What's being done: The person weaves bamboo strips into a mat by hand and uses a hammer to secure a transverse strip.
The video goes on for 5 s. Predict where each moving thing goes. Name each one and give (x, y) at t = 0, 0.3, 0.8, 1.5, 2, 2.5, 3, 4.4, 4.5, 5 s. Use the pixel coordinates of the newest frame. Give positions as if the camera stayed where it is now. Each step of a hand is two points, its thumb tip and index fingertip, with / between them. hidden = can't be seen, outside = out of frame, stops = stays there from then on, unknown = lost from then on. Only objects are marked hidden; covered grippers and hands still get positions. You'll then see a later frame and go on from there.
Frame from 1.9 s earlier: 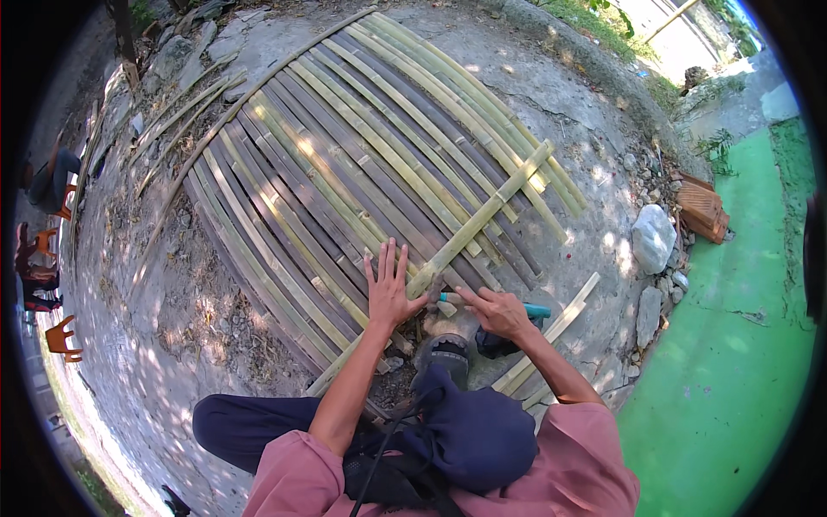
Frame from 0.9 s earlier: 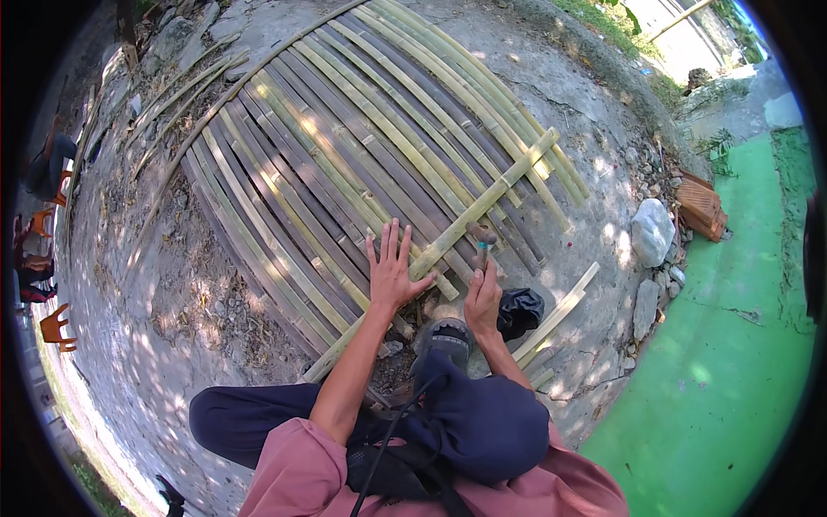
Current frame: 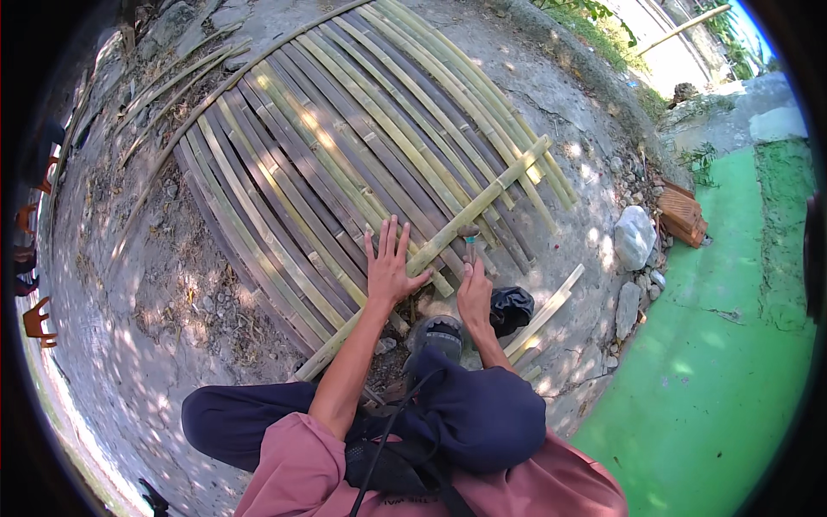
hammer with teal grip: (472, 261) (515, 266) (473, 260) (496, 262) (481, 281) (483, 263) (468, 293) (481, 265) (476, 267) (472, 262)
right hand: (477, 259)/(480, 248) (502, 261)/(501, 247) (475, 264)/(477, 258) (487, 260)/(487, 255) (474, 284)/(473, 269) (477, 277)/(478, 268) (466, 288)/(466, 284) (475, 268)/(473, 263) (464, 264)/(466, 261) (469, 259)/(468, 259)

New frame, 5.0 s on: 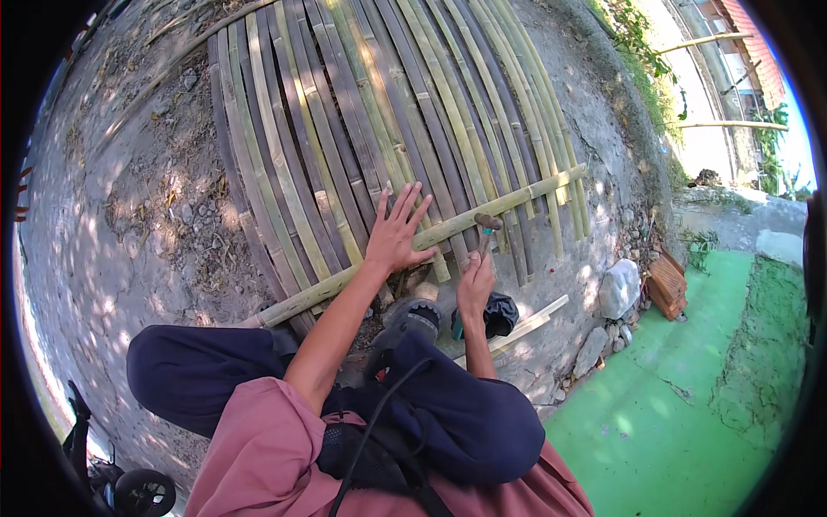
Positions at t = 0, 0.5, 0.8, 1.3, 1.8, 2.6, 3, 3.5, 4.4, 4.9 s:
hammer with teal grip: (478, 258) (497, 262) (484, 250) (508, 257) (525, 253) (513, 251) (518, 245) (536, 256) (484, 256) (485, 250)
right hand: (477, 255)/(474, 255) (500, 245)/(489, 252) (481, 246)/(482, 254) (506, 252)/(502, 254) (513, 245)/(506, 247) (510, 246)/(506, 248) (515, 243)/(504, 243) (510, 244)/(506, 245) (490, 251)/(491, 256) (479, 250)/(483, 250)

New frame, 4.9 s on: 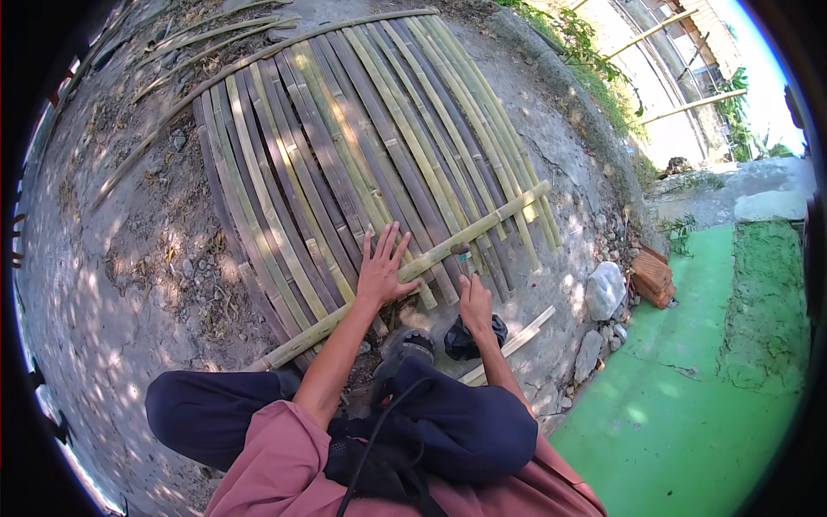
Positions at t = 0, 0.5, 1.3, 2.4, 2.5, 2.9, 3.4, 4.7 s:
hammer with teal grip: (469, 275) (472, 302) (528, 338) hidden hidden (522, 342) hidden hidden
thick transverse bamboo strip: (416, 268) (429, 262) (452, 247) (453, 239) (455, 239) (467, 238) (474, 237) (490, 221)
left hand: (418, 282)/(407, 232) (416, 281)/(407, 232) (421, 283)/(437, 251) (419, 288)/(432, 250) (420, 289)/(434, 250) (425, 290)/(440, 252) (427, 279)/(442, 252) (504, 226)/(509, 199)
right hand: (464, 275)/(467, 276) (465, 306)/(463, 313) (524, 338)/(527, 341) (518, 283)/(521, 282) (520, 284)/(523, 284) (537, 289)/(538, 292) (590, 285)/(594, 273) (545, 292)/(542, 285)

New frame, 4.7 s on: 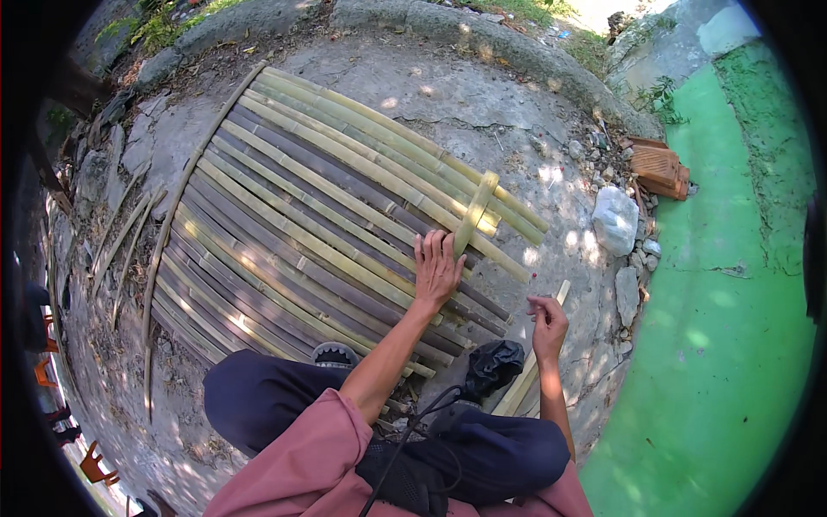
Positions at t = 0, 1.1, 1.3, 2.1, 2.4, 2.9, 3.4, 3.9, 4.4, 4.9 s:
thick transverse bamboo strip: (437, 287) (449, 308) (442, 307) (437, 315) (452, 319) stops
left hand: (465, 258)/(453, 230) (462, 253)/(455, 227) (452, 249)/(448, 224) (462, 260)/(448, 223) (484, 302)/(485, 254) (459, 317)/(488, 292) (458, 306)/(480, 295) stops
right hand: (540, 306)/(533, 299) (548, 372)/(551, 365) (548, 378)/(550, 372) (556, 363)/(566, 357) (554, 354)/(560, 348) (524, 388)/(534, 383) (521, 350)/(521, 346) (517, 353)/(518, 351) (519, 355)/(522, 350) (491, 337)/(490, 328)

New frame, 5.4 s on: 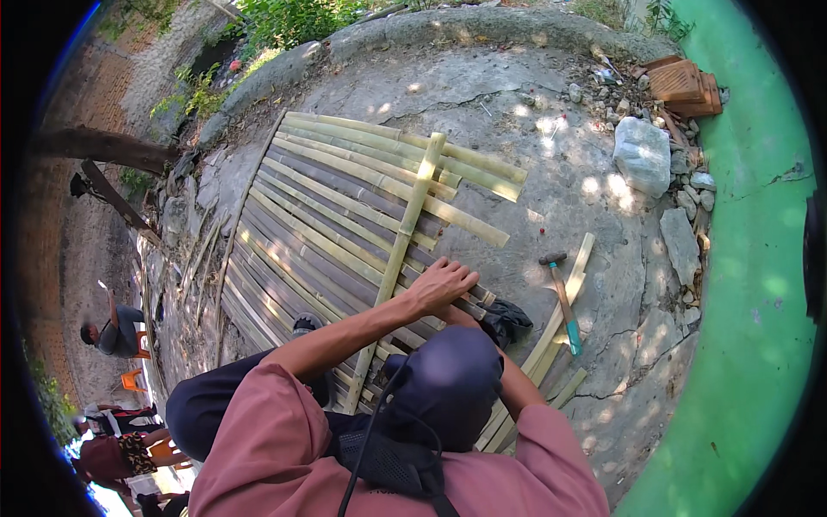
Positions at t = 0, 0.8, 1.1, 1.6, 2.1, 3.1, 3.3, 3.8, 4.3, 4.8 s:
long pale bamboo slat: (388, 184) (388, 184) (388, 184) (388, 184) (388, 184) (388, 184) (388, 184) (388, 184) (388, 184) (362, 183)
left hand: (457, 293)/(470, 279) (466, 309)/(473, 302) (466, 321)/(488, 304) (458, 227)/(453, 195) (417, 225)/(408, 207) (406, 229)/(399, 217) (410, 228)/(402, 217) (412, 227)/(401, 217) (418, 220)/(402, 213) (419, 217)/(403, 211)
right hand: (437, 312)/(437, 290) (500, 296)/(509, 275) (533, 328)/(539, 313) (581, 320)/(598, 304) (461, 284)/(462, 273) (469, 261)/(471, 268) (489, 258)/(480, 265) (491, 255)/(481, 262) (492, 257)/(487, 260) (486, 264)/(503, 250)

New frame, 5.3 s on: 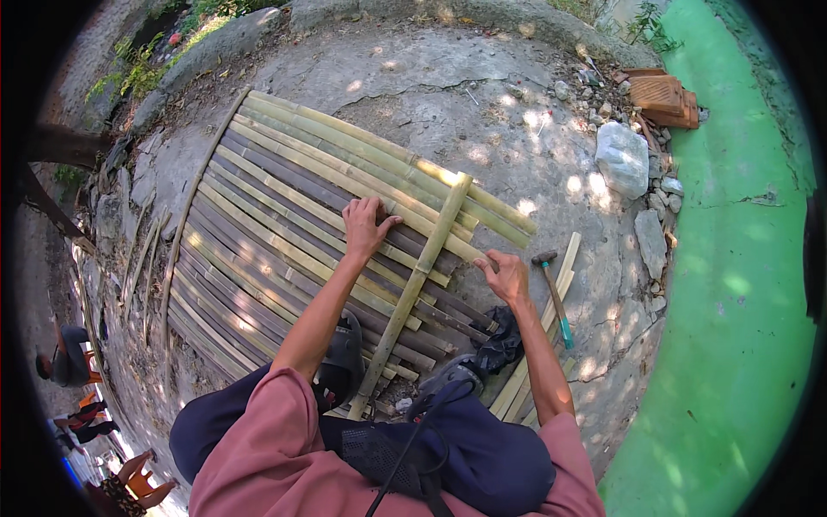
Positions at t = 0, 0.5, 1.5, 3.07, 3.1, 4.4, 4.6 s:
hammer with teal grip: (556, 296) (556, 296) (556, 296) (556, 293) (555, 295) (431, 349) (434, 354)
left hand: (402, 218)/(383, 211) (407, 216)/(395, 197) unknown
right hand: (477, 261)/(487, 258) (480, 259)/(489, 256) (451, 207)/(466, 185) (547, 294)/(560, 283) (547, 294)/(560, 283) (433, 362)/(431, 350) (431, 360)/(432, 354)

